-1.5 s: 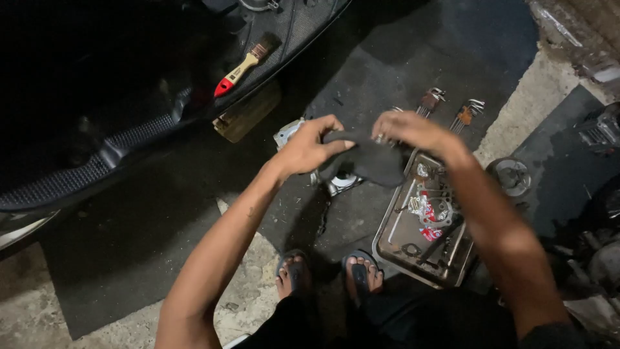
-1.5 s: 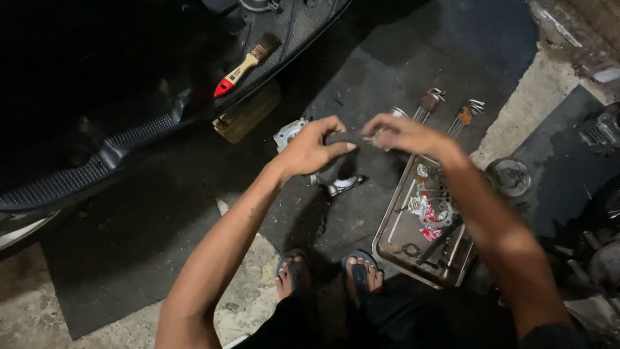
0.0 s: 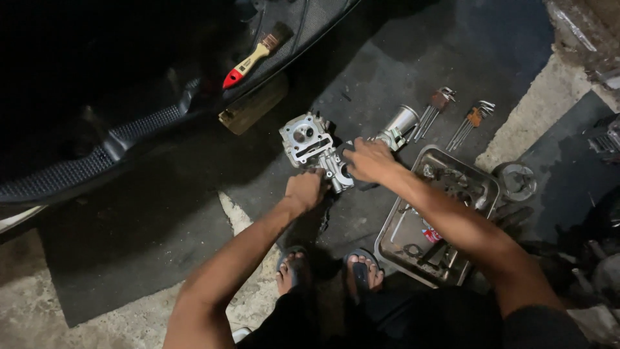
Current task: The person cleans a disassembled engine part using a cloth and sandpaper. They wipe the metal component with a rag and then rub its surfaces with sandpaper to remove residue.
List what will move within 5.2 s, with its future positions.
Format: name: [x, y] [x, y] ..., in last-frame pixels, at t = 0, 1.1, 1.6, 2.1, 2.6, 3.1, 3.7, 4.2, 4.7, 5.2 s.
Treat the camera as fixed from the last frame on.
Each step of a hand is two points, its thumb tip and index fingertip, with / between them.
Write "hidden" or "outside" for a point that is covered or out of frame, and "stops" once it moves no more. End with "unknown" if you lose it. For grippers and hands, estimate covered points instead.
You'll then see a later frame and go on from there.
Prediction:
grey and yellow cloth: [360, 165] [362, 167] [362, 165] [362, 163] [347, 163] [343, 166] [343, 165] [342, 167] [343, 168] [387, 160]
left hand: [325, 191]/[321, 174] [314, 183]/[311, 188] [315, 184]/[312, 189] [314, 185]/[310, 189] stops
right hand: [350, 167]/[345, 154] [352, 171]/[350, 166] [359, 166]/[355, 164] [360, 165]/[351, 160] [345, 172]/[341, 165] [345, 170]/[342, 170] [341, 166]/[346, 165] [343, 169]/[340, 170] [336, 168]/[335, 169] [373, 151]/[374, 146]

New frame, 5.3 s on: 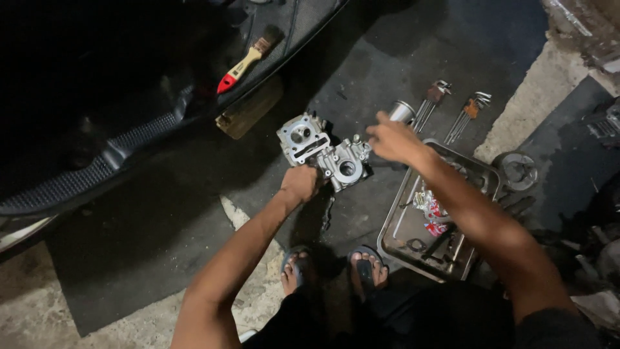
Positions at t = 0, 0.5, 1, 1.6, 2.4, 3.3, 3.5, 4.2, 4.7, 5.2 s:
grey and yellow cloth: [386, 155] [374, 162] [372, 162] [369, 170] [353, 173] [352, 177] [348, 169] [376, 150] [369, 154] [368, 149]
right hand: [372, 142]/[370, 136] [365, 164]/[361, 160] [362, 159]/[357, 152] [362, 186]/[364, 183] [344, 186]/[343, 181] [347, 187]/[343, 177] [344, 186]/[339, 176] [362, 141]/[356, 133] [356, 142]/[360, 141] [356, 128]/[367, 136]

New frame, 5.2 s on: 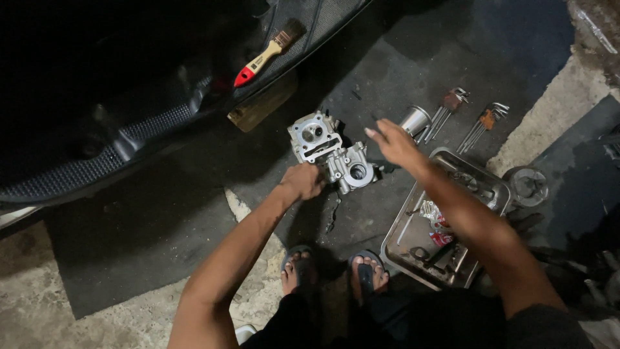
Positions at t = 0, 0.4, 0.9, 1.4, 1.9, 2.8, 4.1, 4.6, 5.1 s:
grey and yellow cloth: [381, 151] [376, 158] [373, 153] [371, 156] [385, 149] [413, 137] [406, 163] [425, 167] [394, 164]
left hand: [320, 187]/[312, 190] [326, 183]/[317, 189] [317, 187]/[310, 191] [321, 187]/[311, 191] [316, 186]/[308, 187] [392, 151]/[389, 161] [345, 181]/[342, 164] [344, 180]/[337, 169] [339, 176]/[333, 171]
right hand: [370, 130]/[380, 139] [355, 138]/[363, 132] [355, 143]/[360, 144] [355, 147]/[360, 147] [369, 128]/[379, 124] [468, 79]/[442, 82] [406, 152]/[406, 152] [421, 149]/[418, 145] [379, 144]/[384, 142]

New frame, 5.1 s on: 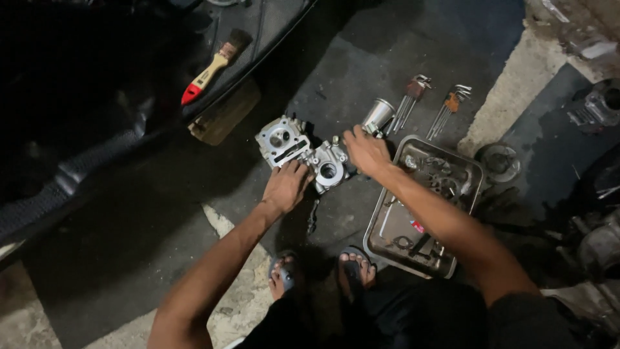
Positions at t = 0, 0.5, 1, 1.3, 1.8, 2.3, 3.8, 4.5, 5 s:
grey and yellow cloth: [363, 160] [396, 151] [378, 153] stops
right hand: [346, 142]/[351, 140] [388, 120]/[398, 129] [362, 141]/[363, 134] [359, 146]/[363, 133] [362, 145]/[361, 133] [363, 146]/[361, 131] [362, 144]/[358, 130] [363, 141]/[354, 132] [359, 146]/[353, 132]

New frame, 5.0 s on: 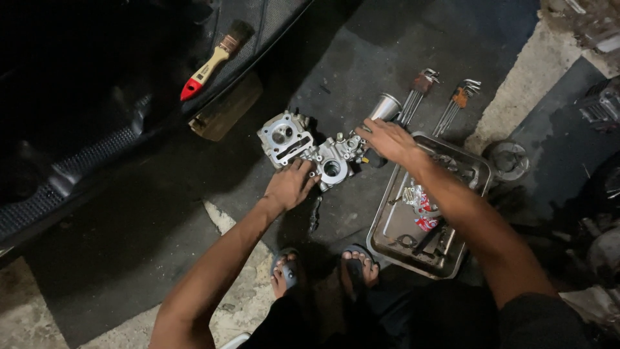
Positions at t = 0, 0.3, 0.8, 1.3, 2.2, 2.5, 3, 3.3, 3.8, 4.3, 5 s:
grey and yellow cloth: [380, 152] [379, 152] [380, 152] [380, 151] [379, 151] [366, 155] [368, 153] [381, 135] [376, 142] [390, 141] [350, 147]
right hand: [364, 144]/[358, 129] [368, 151]/[358, 133] [367, 141]/[358, 128] [367, 141]/[365, 128] [357, 124]/[367, 126] [348, 135]/[350, 111] [363, 139]/[352, 129] [385, 120]/[372, 102] [367, 136]/[355, 123] [383, 133]/[385, 132] [341, 141]/[334, 128]

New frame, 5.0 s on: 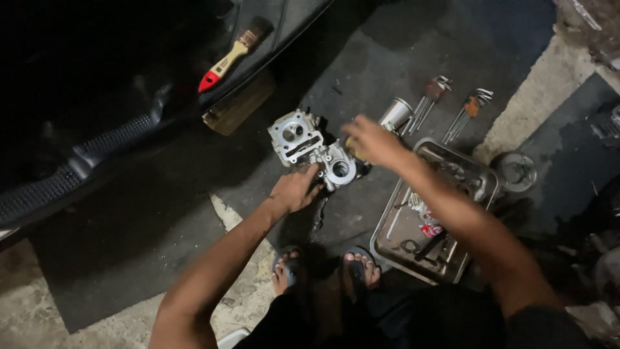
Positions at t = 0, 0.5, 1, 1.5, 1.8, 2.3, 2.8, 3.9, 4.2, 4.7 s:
grey and yellow cloth: [360, 150] [358, 146] [366, 140] [423, 182] [415, 207] [358, 143] [315, 108] [283, 19] stops
silver engine housing with cylindrical end: [362, 147] [362, 147] [362, 147] [362, 147] [362, 147] [362, 147] [362, 147] [362, 147] [362, 147] [381, 146]
left hand: [320, 186]/[317, 172] [316, 187]/[313, 172] [313, 189]/[312, 172] [332, 175]/[324, 158] [352, 183]/[343, 158] [361, 144]/[353, 112] [303, 108]/[291, 98] [329, 185]/[316, 152] [342, 188]/[341, 135] [346, 188]/[347, 142]
right hand: [352, 144]/[345, 131] [349, 134]/[350, 133] [358, 131]/[364, 129] [418, 166]/[422, 160] [409, 196]/[409, 185] [378, 137]/[387, 108] [319, 128]/[315, 92] [381, 134]/[394, 138] [370, 156]/[388, 167] [372, 154]/[377, 171]

